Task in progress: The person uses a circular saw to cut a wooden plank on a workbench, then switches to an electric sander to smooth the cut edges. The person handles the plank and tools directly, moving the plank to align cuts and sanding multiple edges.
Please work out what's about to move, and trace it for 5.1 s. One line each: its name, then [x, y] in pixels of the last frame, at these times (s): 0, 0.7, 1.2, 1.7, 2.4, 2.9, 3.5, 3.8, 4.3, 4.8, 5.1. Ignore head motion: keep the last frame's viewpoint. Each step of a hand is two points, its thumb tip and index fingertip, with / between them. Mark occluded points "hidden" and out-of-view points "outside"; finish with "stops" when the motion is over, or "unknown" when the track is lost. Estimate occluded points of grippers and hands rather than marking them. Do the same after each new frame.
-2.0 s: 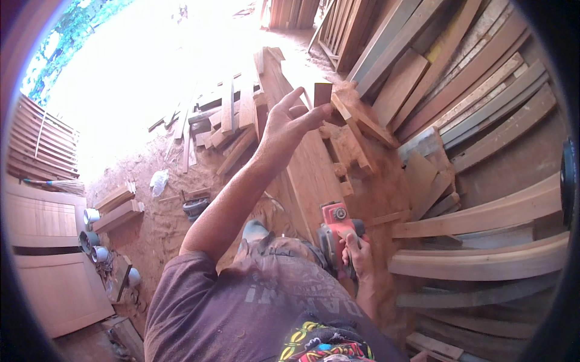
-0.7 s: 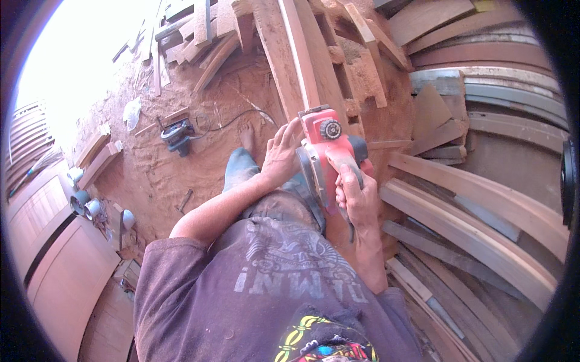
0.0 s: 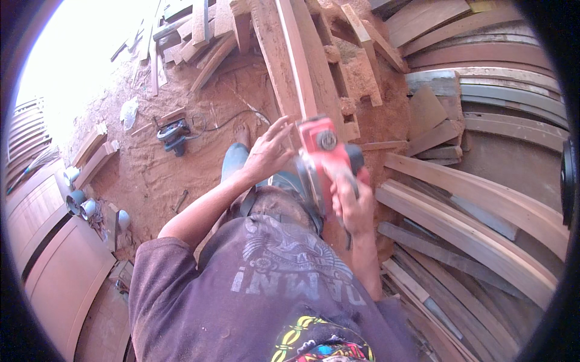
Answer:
red electric planer: [326, 165] [310, 86] [292, 21] outside outside [365, 139] [356, 196] [351, 199] [347, 202] [347, 194] [345, 191]
narrow wooden plank: [301, 77] [294, 43] [290, 35] [306, 65] [289, 20] [294, 42] [282, 78] [286, 79] [292, 74] [279, 76] [282, 78]
left hand: [293, 153]/[291, 125] [288, 128]/[291, 117] [308, 112]/[298, 106] [310, 117]/[297, 113] [311, 114]/[296, 110] [316, 100]/[292, 96] [289, 119]/[287, 120] [271, 115]/[272, 97] [290, 94]/[303, 65] [243, 137]/[231, 130] [255, 146]/[265, 156]
right hand: [341, 176]/[333, 192] [322, 88]/[316, 109] [301, 10]/[301, 31] outside outside [397, 141]/[376, 151] [369, 206]/[355, 209] [363, 208]/[349, 210] [357, 214]/[344, 215] [354, 204]/[343, 208] [351, 198]/[342, 205]

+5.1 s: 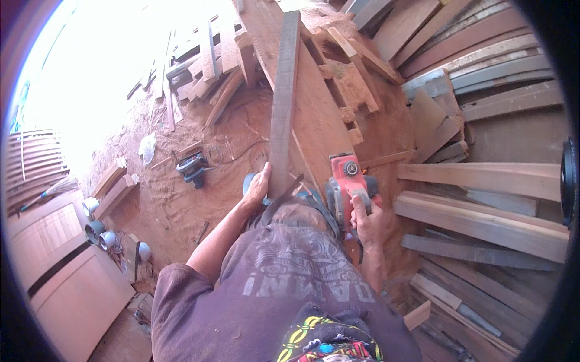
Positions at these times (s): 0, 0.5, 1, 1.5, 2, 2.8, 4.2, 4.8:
red electric planer: [351, 191] [349, 191] [349, 191] [348, 190] [350, 189] [349, 193] hidden [286, 25]
narrow wooden plank: [283, 101] [270, 98] [286, 75] [277, 21] [305, 16] [293, 73] [290, 64] [290, 64]
left hand: [265, 164]/[276, 174] [259, 157]/[275, 170] [280, 118]/[294, 124] [273, 44]/[279, 35] [322, 39]/[319, 34] [324, 140]/[298, 119] [151, 6]/outside [220, 46]/[223, 40]
right hand: [357, 195]/[351, 206] [356, 196]/[352, 209] [355, 197]/[350, 206] [351, 196]/[346, 203] [354, 195]/[349, 203] [360, 200]/[349, 207] [325, 140]/[322, 159] [287, 1]/[284, 15]

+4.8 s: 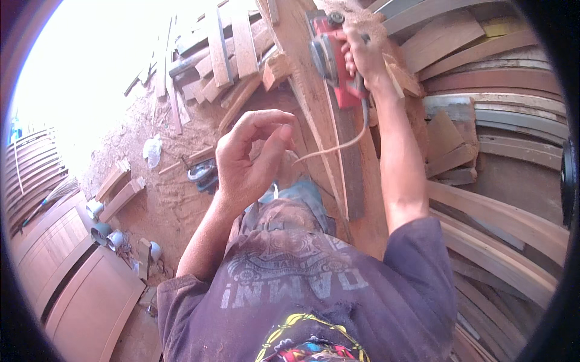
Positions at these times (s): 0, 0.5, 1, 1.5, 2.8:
red electric planer: [338, 56] [364, 206] [367, 220] [354, 168] [349, 162]
left hand: [283, 128]/[284, 114] [380, 196]/[375, 182] [385, 212]/[367, 204] [284, 73]/[255, 70] [289, 73]/[262, 63]
right hand: [345, 24]/[335, 38] [366, 214]/[359, 223] [373, 230]/[364, 238] [362, 182]/[354, 189] [362, 174]/[358, 190]

